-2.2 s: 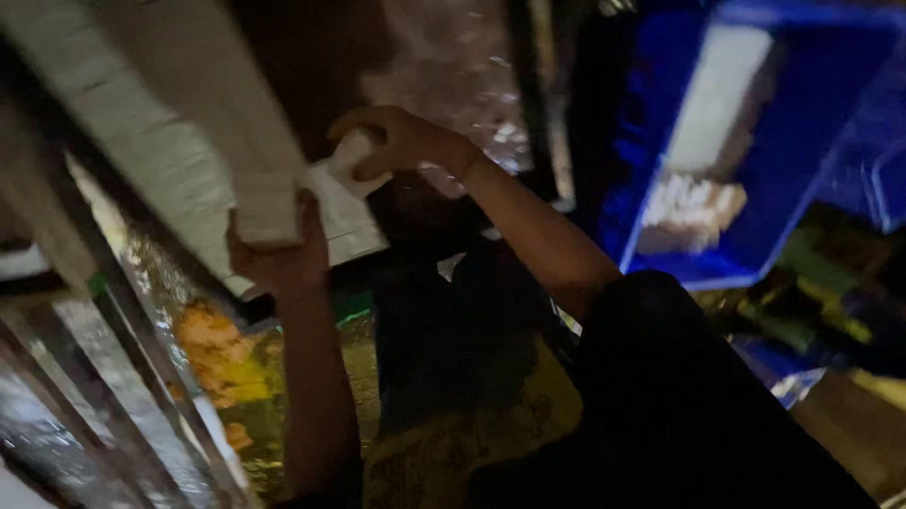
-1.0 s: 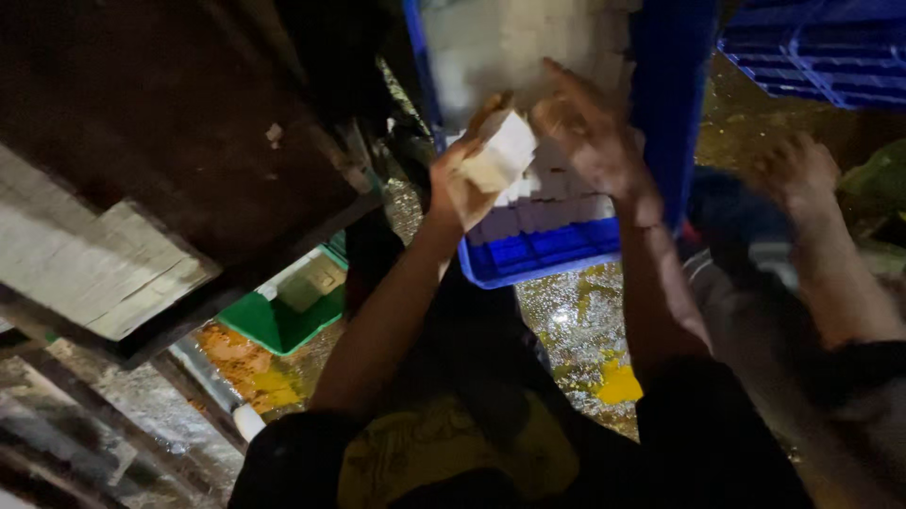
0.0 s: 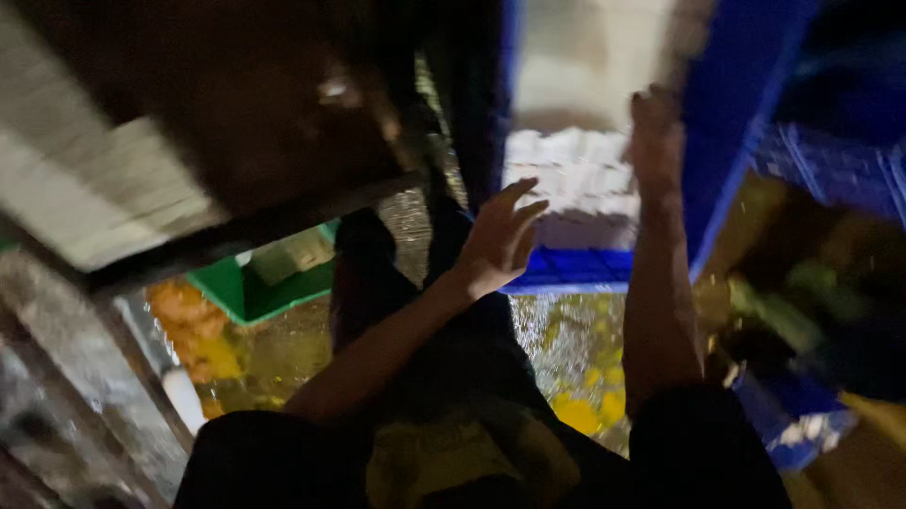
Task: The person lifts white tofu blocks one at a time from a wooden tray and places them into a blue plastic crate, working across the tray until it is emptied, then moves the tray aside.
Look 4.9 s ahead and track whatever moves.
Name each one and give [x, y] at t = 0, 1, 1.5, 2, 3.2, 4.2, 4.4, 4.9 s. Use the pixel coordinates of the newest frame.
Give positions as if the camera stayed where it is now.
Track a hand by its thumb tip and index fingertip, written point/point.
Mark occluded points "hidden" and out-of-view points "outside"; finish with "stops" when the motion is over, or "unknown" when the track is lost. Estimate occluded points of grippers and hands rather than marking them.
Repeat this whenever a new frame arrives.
white tofu block: hidden [232, 169] [254, 198] [238, 215] hidden hidden hidden hidden
left hand: [530, 226]/[542, 198] [278, 332]/[247, 329] [211, 283]/[180, 275] [196, 277]/[168, 273] [259, 309]/[222, 303] [69, 160]/outside [78, 161]/[8, 155] [126, 211]/[53, 175]
right hand: [624, 89]/[628, 76] [228, 166]/[208, 147] [252, 212]/[236, 174] [224, 246]/[232, 195] [663, 106]/[670, 93] outside outside outside

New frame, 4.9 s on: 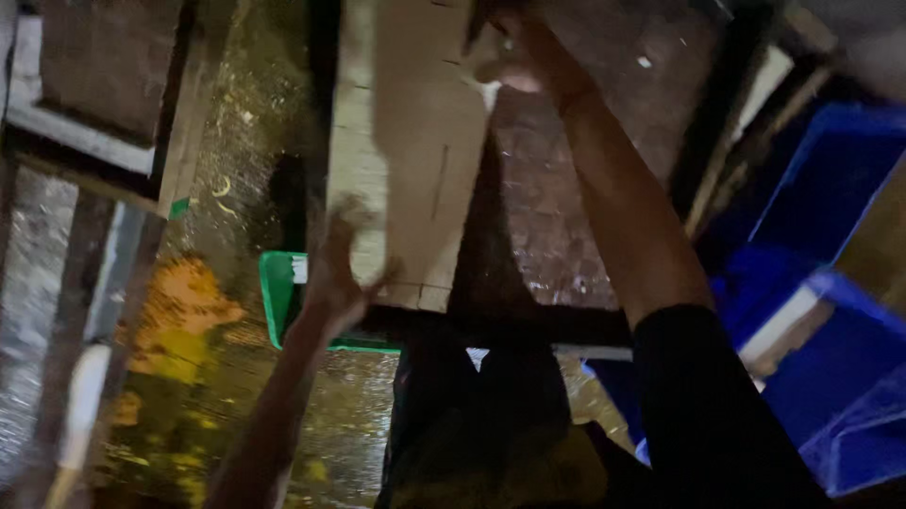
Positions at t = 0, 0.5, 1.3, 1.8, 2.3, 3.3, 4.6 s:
white tofu block: [486, 59] [788, 368] hidden hidden hidden hidden hidden
stack of white tofu blocks: hidden hidden hidden hidden hidden [470, 173] [385, 269]
left hand: [401, 272]/[360, 215] outside outside outside/[469, 475] [365, 438]/[346, 431] [418, 234]/[411, 213] [353, 268]/[366, 236]
right hand: [471, 87]/[480, 18] [780, 366]/[781, 343] [750, 351]/[748, 337] unknown

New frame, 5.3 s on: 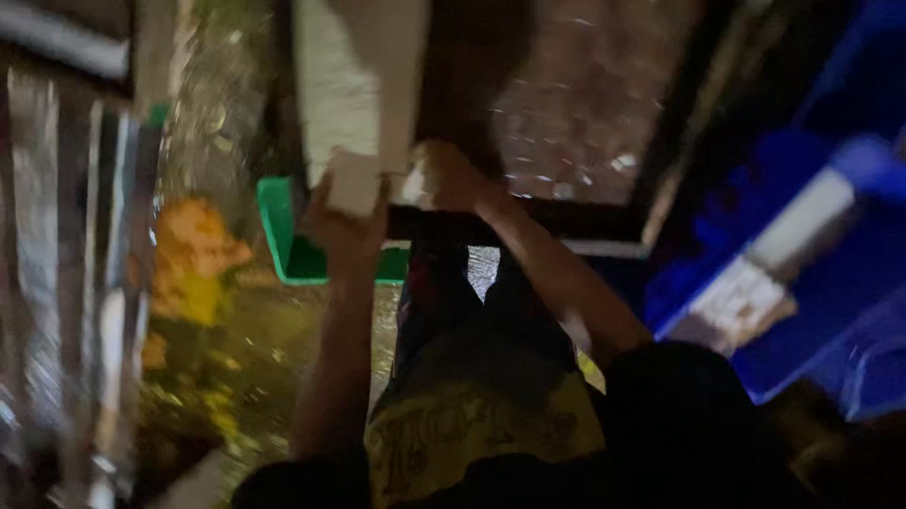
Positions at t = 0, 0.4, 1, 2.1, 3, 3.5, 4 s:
stack of white tofu blocks: [353, 181] [427, 187] [635, 271] [703, 249] hidden hidden hidden
stack of white tofu blocks: [418, 177] [687, 263] [684, 229] [678, 247] hidden hidden hidden
stack of white tofu blocks: [429, 193] [429, 193] [429, 193] [429, 193] [428, 190] [418, 180] [380, 150]
left hand: [320, 178]/[336, 152] [405, 175]/[426, 154] [631, 246]/[646, 235] [710, 305]/[721, 282] [426, 247]/[413, 231] [396, 181]/[402, 170] [362, 150]/[370, 137]
right hand: [414, 197]/[407, 165] [694, 269]/[692, 231] [679, 211]/[685, 195] [725, 233]/[735, 220] [433, 174]/[439, 144] [411, 174]/[416, 147] outside

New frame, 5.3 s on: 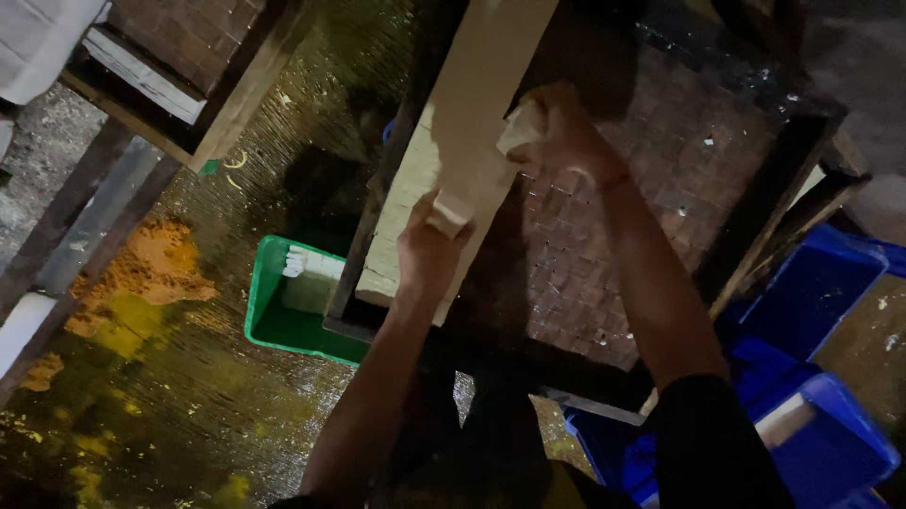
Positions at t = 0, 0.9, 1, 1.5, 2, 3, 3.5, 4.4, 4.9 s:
stack of white tofu blocks: [450, 213] [422, 229] [419, 232] [408, 236] [385, 258] [715, 481] [720, 450] [759, 475] hidden
stack of white tofu blocks: hidden hidden hidden [489, 195] [452, 226] [709, 434] [709, 434] [709, 434] hidden
left hand: [471, 227]/[443, 189] [394, 221]/[420, 199] [388, 217]/[411, 188] [364, 235]/[391, 207] [339, 257]/[364, 219] [692, 452]/[709, 432] [776, 427]/[753, 418] [712, 474]/[736, 453] [385, 159]/[344, 127]
right hand: [508, 158]/[521, 100] [486, 146]/[497, 118] [477, 162]/[489, 126] [450, 218]/[470, 173] [450, 256]/[462, 203] [709, 424]/[712, 408] [733, 460]/[745, 445] [773, 420]/[780, 410] [535, 103]/[553, 70]

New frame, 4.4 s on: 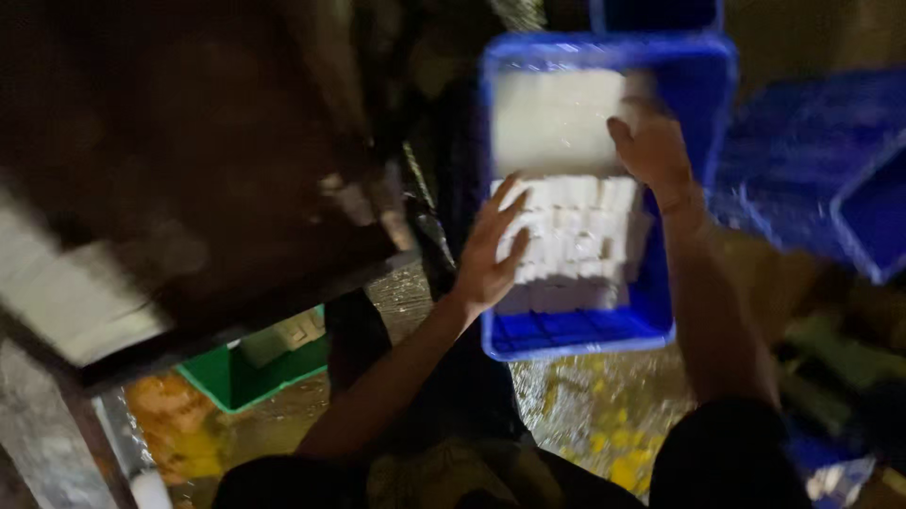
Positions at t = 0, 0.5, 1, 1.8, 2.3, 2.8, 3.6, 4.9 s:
stack of white tofu blocks: hidden hidden outside outside outside outside outside [319, 258]
stack of white tofu blocks: hidden hidden hidden hidden hidden [21, 214] [20, 222] [502, 143]
left hand: [527, 233]/[527, 194] outside [41, 252]/[8, 244] [44, 251]/[25, 246] outside outside outside [285, 257]/[303, 238]
right hand: [592, 114]/[598, 96] outside outside outside outside outside [16, 263]/outside [481, 146]/[484, 125]

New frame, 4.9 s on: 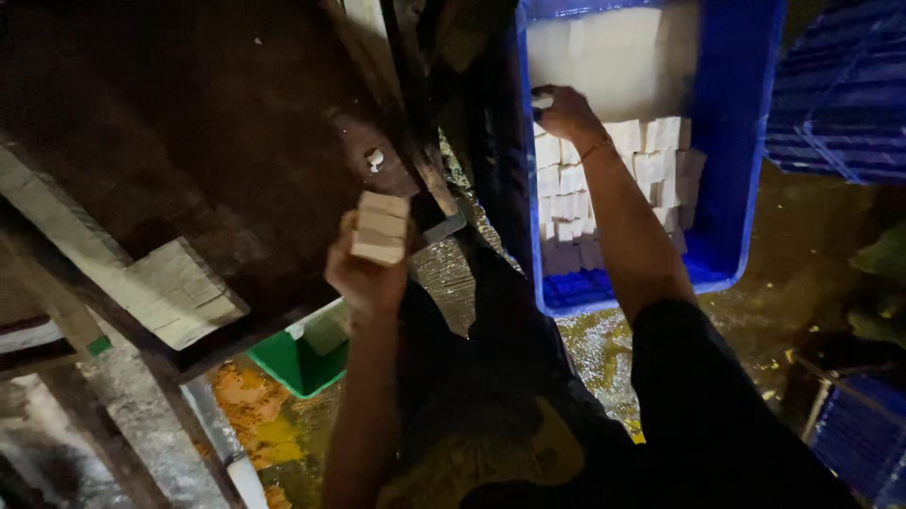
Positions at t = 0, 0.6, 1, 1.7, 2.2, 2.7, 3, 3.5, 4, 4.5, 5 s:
stack of white tofu blocks: [381, 228] [581, 133] [558, 125] [536, 135] hidden hidden hidden hidden hidden hidden hidden
stack of white tofu blocks: [177, 269] [177, 269] [177, 269] [177, 269] [174, 257] [204, 288] [212, 317] [218, 337] [214, 363] [211, 381] [219, 404]
stack of white tofu blocks: hidden hidden hidden hidden hidden hidden [154, 271] [154, 271] [140, 277] [155, 314] [212, 336]
left hand: [347, 234]/[362, 215] [551, 86]/[562, 67] [524, 101]/[534, 84] [346, 383]/[341, 380] [352, 415]/[353, 410] [288, 378]/[292, 364] [262, 344]/[263, 333] [213, 338]/[219, 315] [215, 376]/[211, 349] [202, 399]/[207, 360] [213, 417]/[218, 395]
right hand: [521, 109]/[522, 87] [561, 145]/[557, 85] [560, 102]/[565, 70] [275, 190]/[271, 168] [181, 247]/[171, 224] [221, 288]/[199, 255] [223, 318]/[198, 287] [212, 336]/[192, 302] [140, 290]/[120, 261] [161, 332]/[146, 300] [213, 354]/[214, 349]

